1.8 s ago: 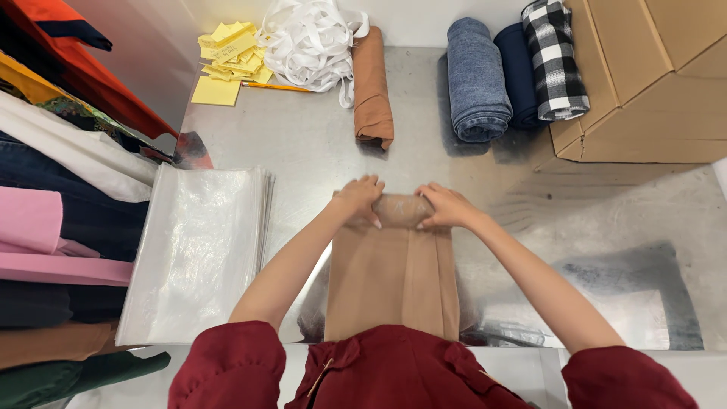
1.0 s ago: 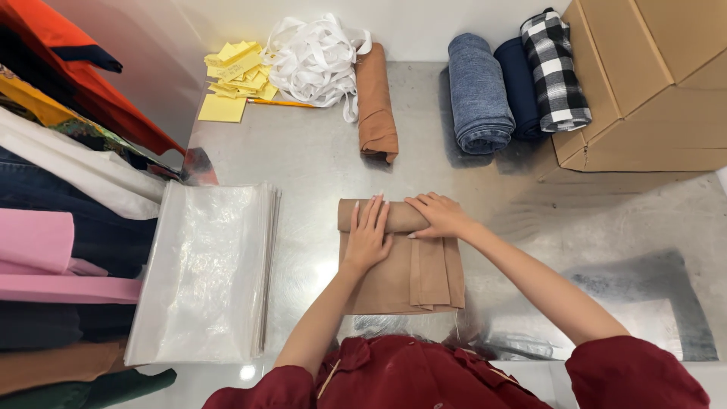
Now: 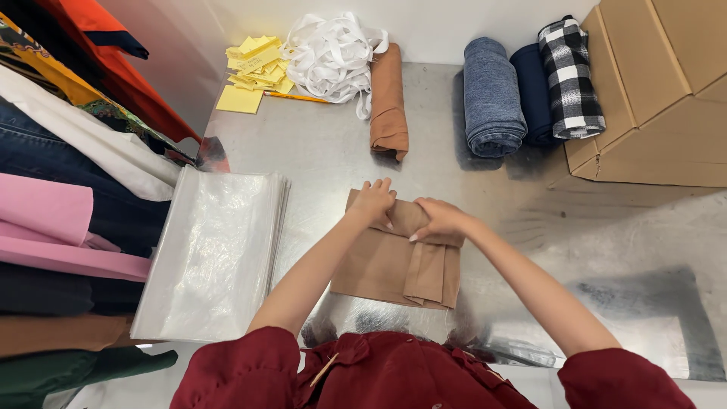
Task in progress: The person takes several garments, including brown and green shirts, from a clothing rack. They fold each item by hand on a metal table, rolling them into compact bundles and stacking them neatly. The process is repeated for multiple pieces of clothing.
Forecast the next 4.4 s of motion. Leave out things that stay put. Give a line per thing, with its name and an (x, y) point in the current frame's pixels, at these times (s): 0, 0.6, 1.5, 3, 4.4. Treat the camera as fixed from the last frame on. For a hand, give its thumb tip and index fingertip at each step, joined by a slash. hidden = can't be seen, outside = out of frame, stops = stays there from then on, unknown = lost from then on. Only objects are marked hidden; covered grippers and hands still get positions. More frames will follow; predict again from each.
tan garment: (400, 244) (405, 220) (400, 222) (394, 240) (421, 179)
left hand: (390, 228)/(390, 198) (393, 216)/(387, 185) (380, 231)/(378, 209) (380, 249)/(375, 220) (428, 137)/(427, 139)
right hand: (411, 241)/(411, 207) (420, 208)/(416, 195) (414, 232)/(416, 198) (402, 271)/(402, 229) (413, 237)/(418, 218)

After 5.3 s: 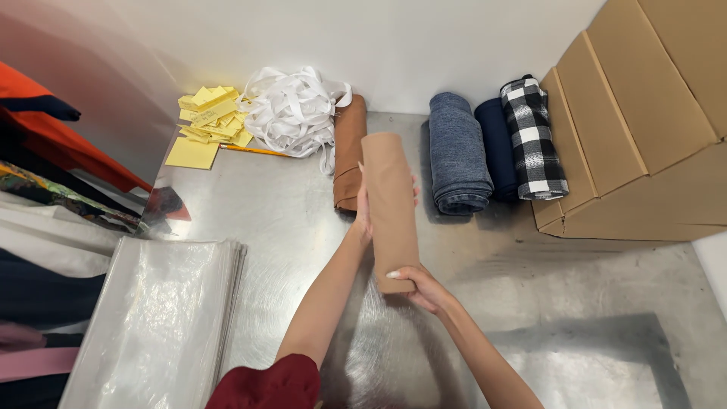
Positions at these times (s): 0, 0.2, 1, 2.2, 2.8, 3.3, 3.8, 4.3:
tan garment: (391, 211) (398, 202) (385, 157) (377, 153) stops
left hand: (363, 165)/(407, 167) (387, 151)/(407, 162) (381, 150)/(369, 136) (316, 222)/(321, 215) outside outside outside outside
right hand: (390, 274)/(390, 255) (390, 259)/(393, 245) (372, 190)/(393, 183) (418, 209)/(432, 186) outside outside outside outside

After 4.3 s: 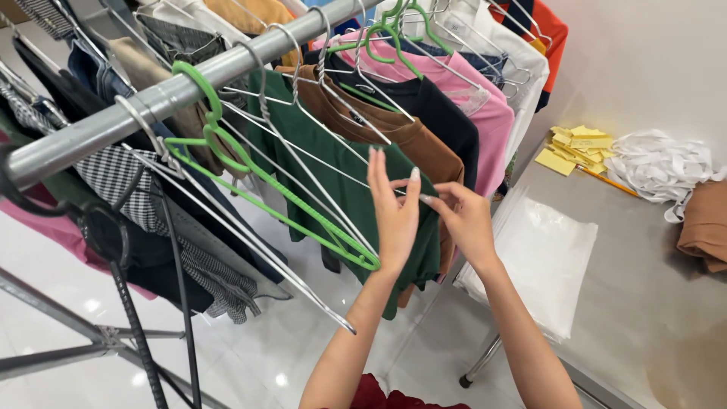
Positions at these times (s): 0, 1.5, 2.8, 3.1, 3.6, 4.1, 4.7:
dark green shirt: (358, 199) (414, 344) outside outside outside outside outside
left hand: (416, 175)/(380, 150) (418, 301)/(420, 313) outside outside outside outside outside
right hand: (423, 198)/(426, 187) (465, 329)/(459, 318) outside outside outside outside outside

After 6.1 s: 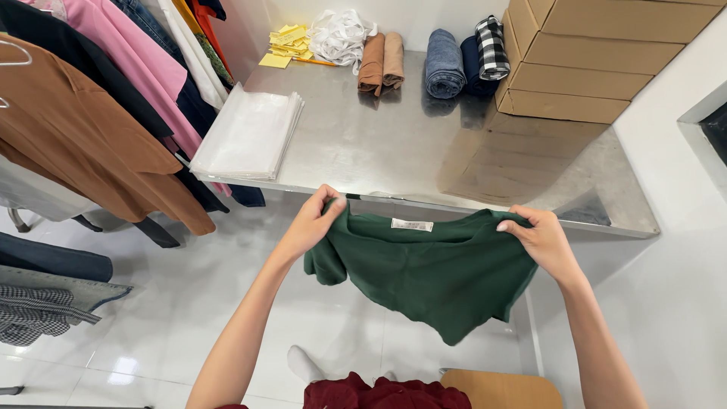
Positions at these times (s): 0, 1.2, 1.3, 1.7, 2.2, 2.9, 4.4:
dark green shirt: (423, 270) (401, 280) (402, 285) (409, 284) (412, 298) (409, 281) (428, 243)
left hand: (343, 200)/(342, 206) (317, 258)/(298, 248) (310, 252)/(291, 243) (324, 243)/(307, 238) (320, 254)/(288, 236) (430, 209)/(438, 235) (391, 205)/(394, 201)
right hand: (498, 220)/(508, 233) (496, 251)/(502, 260) (498, 246)/(501, 256) (510, 233)/(504, 239) (508, 249)/(524, 257) (433, 214)/(421, 239) (474, 194)/(467, 190)

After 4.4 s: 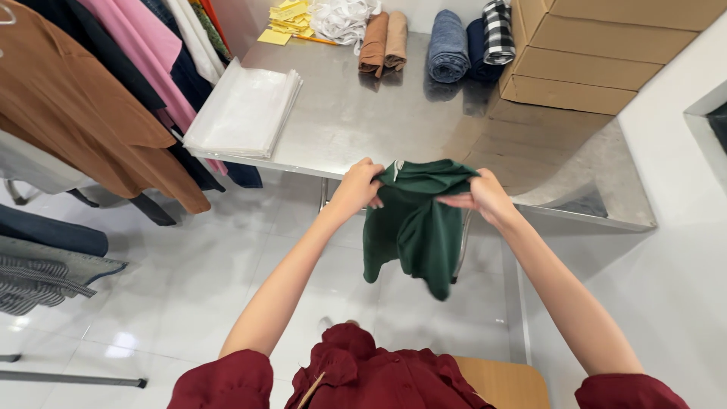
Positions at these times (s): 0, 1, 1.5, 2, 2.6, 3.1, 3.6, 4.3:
dark green shirt: (418, 225) (401, 135) (403, 143) (404, 137) (403, 149) (401, 144) (403, 150) (405, 150)
left hand: (383, 186)/(386, 182) (377, 75)/(379, 72) (377, 95)/(381, 89) (386, 89)/(385, 83) (386, 107)/(389, 105) (382, 113)/(379, 112) (380, 111)/(387, 101) (387, 113)/(390, 101)
right hand: (467, 175)/(460, 172) (434, 70)/(435, 81) (427, 93)/(428, 92) (428, 96)/(428, 96) (433, 117)/(427, 106) (425, 109)/(425, 105) (427, 113)/(424, 102) (430, 115)/(429, 109)

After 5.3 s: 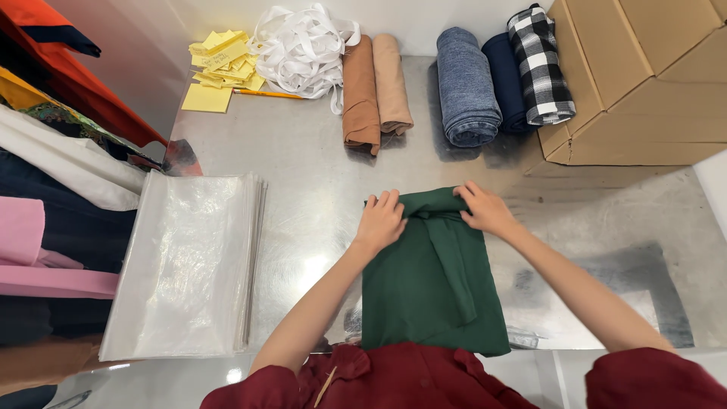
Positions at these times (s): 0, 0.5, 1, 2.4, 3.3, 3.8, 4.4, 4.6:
dark green shirt: (431, 270) (430, 274) (420, 255) (413, 239) (411, 242) (415, 241) (409, 241) (406, 237)
left hand: (403, 220)/(396, 211) (402, 223)/(397, 200) (386, 193)/(393, 183) (364, 189)/(360, 190) (392, 209)/(399, 187) (415, 237)/(418, 220) (402, 237)/(390, 209) (400, 239)/(387, 210)
right hand: (463, 215)/(457, 196) (463, 218)/(458, 192) (456, 211)/(453, 196) (420, 203)/(415, 173) (427, 224)/(428, 194) (414, 205)/(401, 179) (403, 210)/(392, 186) (413, 211)/(401, 177)

